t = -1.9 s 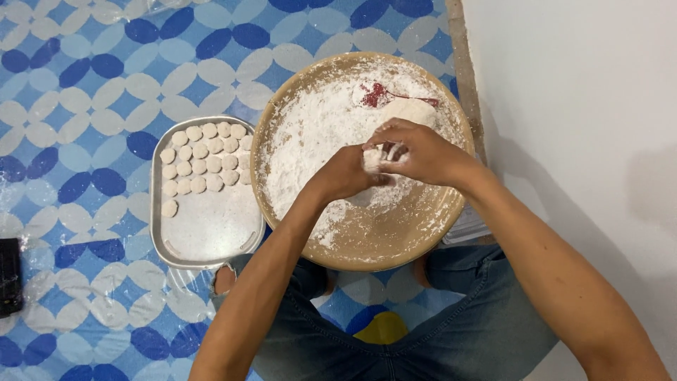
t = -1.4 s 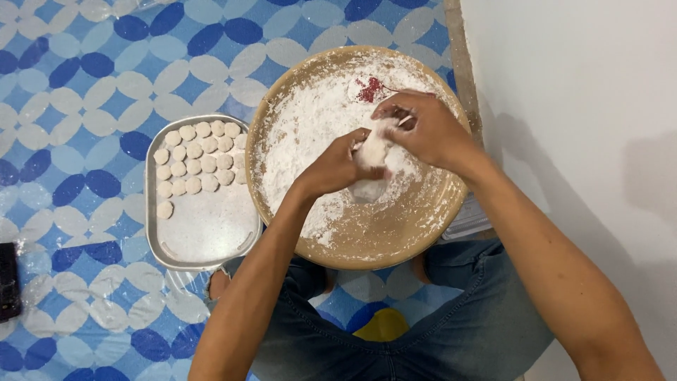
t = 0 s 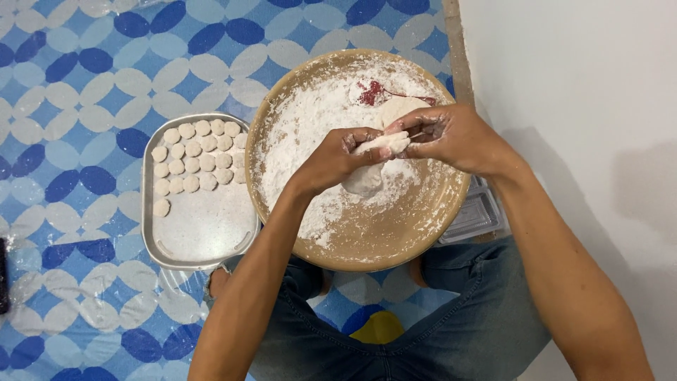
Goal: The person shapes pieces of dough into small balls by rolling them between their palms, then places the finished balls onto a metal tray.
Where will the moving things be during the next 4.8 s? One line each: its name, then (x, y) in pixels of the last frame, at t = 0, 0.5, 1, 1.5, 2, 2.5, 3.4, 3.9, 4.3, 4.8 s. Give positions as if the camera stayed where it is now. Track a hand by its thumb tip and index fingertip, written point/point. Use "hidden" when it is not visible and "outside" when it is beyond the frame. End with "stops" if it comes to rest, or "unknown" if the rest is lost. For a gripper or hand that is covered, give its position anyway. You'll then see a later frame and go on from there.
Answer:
irregular lump of dough: (366, 173) (371, 159) (343, 184) (357, 174) (397, 180) (405, 170) stops
small dough ball: hidden hidden hidden (398, 144) (401, 120) (382, 138) (305, 130) (337, 120) (351, 97) (333, 121)
left hand: (387, 153)/(391, 138) (400, 157)/(401, 137) (358, 150)/(366, 160) (368, 153)/(378, 148) (398, 134)/(405, 140) (354, 105)/(383, 111) (271, 90)/(311, 96) (330, 96)/(331, 82) (263, 86)/(337, 71) (303, 88)/(378, 84)
right hand: (402, 155)/(391, 127) (397, 137)/(384, 117) (380, 178)/(357, 124) (401, 153)/(393, 137) (421, 145)/(430, 61) (408, 145)/(384, 112) (332, 119)/(338, 101) (340, 127)/(335, 80) (355, 102)/(359, 92) (307, 142)/(296, 97)

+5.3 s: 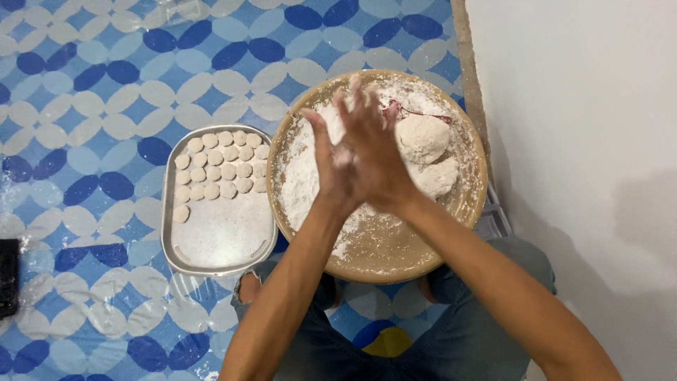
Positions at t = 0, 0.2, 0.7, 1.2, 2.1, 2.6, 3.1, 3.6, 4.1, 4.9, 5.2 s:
small dough ball: (343, 157) (343, 162) (345, 175) (371, 160) (359, 174) (353, 182) (384, 144) (388, 171) (411, 173) (360, 132) (363, 145)
left hand: (301, 108)/(366, 87) (318, 121)/(377, 104) (282, 114)/(351, 90) (327, 111)/(387, 106) (306, 125)/(366, 103) (299, 130)/(357, 114) (383, 153)/(384, 124) (402, 185)/(398, 158) (424, 185)/(427, 145) (346, 116)/(373, 117) (365, 112)/(374, 100)
right hand: (329, 152)/(341, 93) (319, 206)/(313, 123) (343, 157)/(342, 112) (442, 97)/(395, 50) (339, 119)/(358, 67) (341, 194)/(342, 111) (426, 113)/(426, 54) (467, 97)/(398, 84) (516, 88)/(430, 80) (487, 81)/(418, 75) (448, 82)/(390, 57)

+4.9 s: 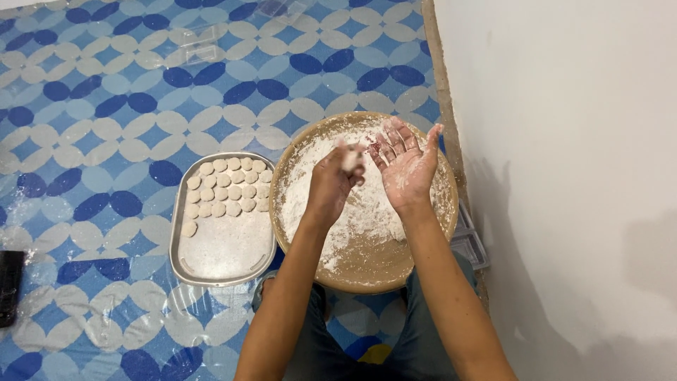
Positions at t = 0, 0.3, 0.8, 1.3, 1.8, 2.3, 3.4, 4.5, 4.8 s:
small dough ball: (351, 161) (353, 172) (347, 171) (341, 170) (335, 170) (342, 186) (341, 186) (335, 172) (344, 168)
left hand: (340, 149)/(362, 150) (355, 146)/(363, 137) (315, 143)/(377, 129) (325, 142)/(371, 133) (294, 143)/(342, 128) (293, 148)/(362, 127) (293, 144)/(353, 130) (304, 140)/(340, 158) (302, 141)/(353, 147)
right hand: (443, 127)/(396, 120) (411, 128)/(373, 108) (335, 163)/(344, 120) (304, 214)/(307, 146) (329, 168)/(343, 122) (342, 134)/(340, 84) (410, 118)/(366, 76) (397, 131)/(381, 113) (403, 130)/(384, 113)

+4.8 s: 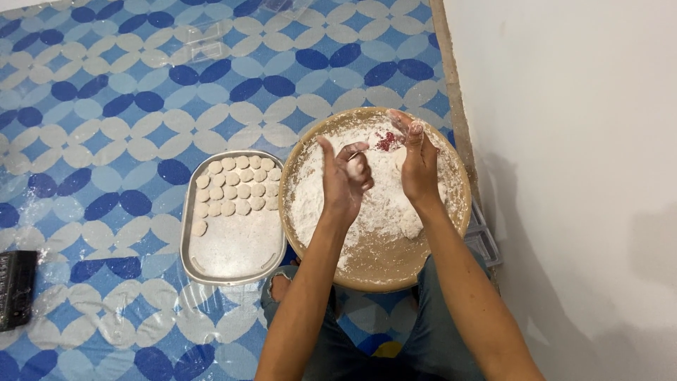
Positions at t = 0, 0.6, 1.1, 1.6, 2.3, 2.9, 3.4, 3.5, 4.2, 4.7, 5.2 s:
small dough ball: (357, 167) (348, 168) hidden hidden (363, 168) hidden hidden hidden (360, 169) (371, 175) hidden
left hand: (314, 141)/(365, 146) (317, 141)/(358, 156) (293, 148)/(340, 120) (315, 148)/(358, 145) (367, 150)/(362, 117) (300, 140)/(349, 121) (324, 144)/(370, 125) (288, 145)/(345, 121) (340, 137)/(370, 143) (368, 159)/(351, 136) (355, 208)/(360, 182)
right hand: (419, 128)/(397, 110) (411, 131)/(388, 115) (332, 175)/(325, 142) (348, 145)/(361, 91) (428, 118)/(417, 63) (344, 164)/(353, 96) (321, 219)/(326, 157) (341, 199)/(358, 145) (392, 163)/(372, 128) (402, 139)/(368, 161) (382, 147)/(385, 165)

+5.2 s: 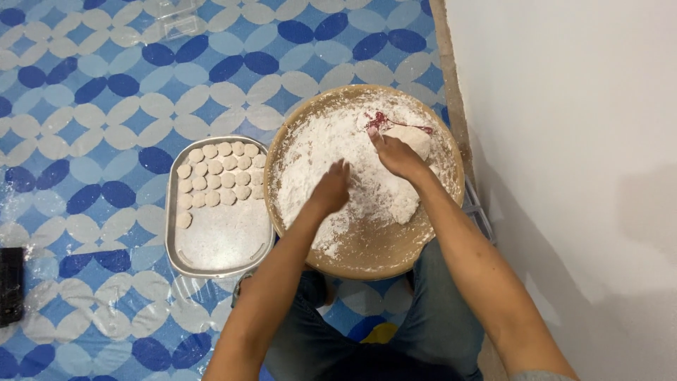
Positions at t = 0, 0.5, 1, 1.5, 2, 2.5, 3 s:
left hand: (343, 193)/(348, 165) (355, 196)/(328, 163) (331, 190)/(324, 179) (369, 224)/(359, 190) (348, 226)/(351, 196) (364, 233)/(351, 200) (346, 180)/(337, 172)
right hand: (367, 129)/(373, 146) (376, 146)/(378, 158) (374, 143)/(376, 154) (371, 146)/(374, 154) (373, 148)/(377, 158) (379, 148)/(384, 160) (367, 163)/(371, 156)

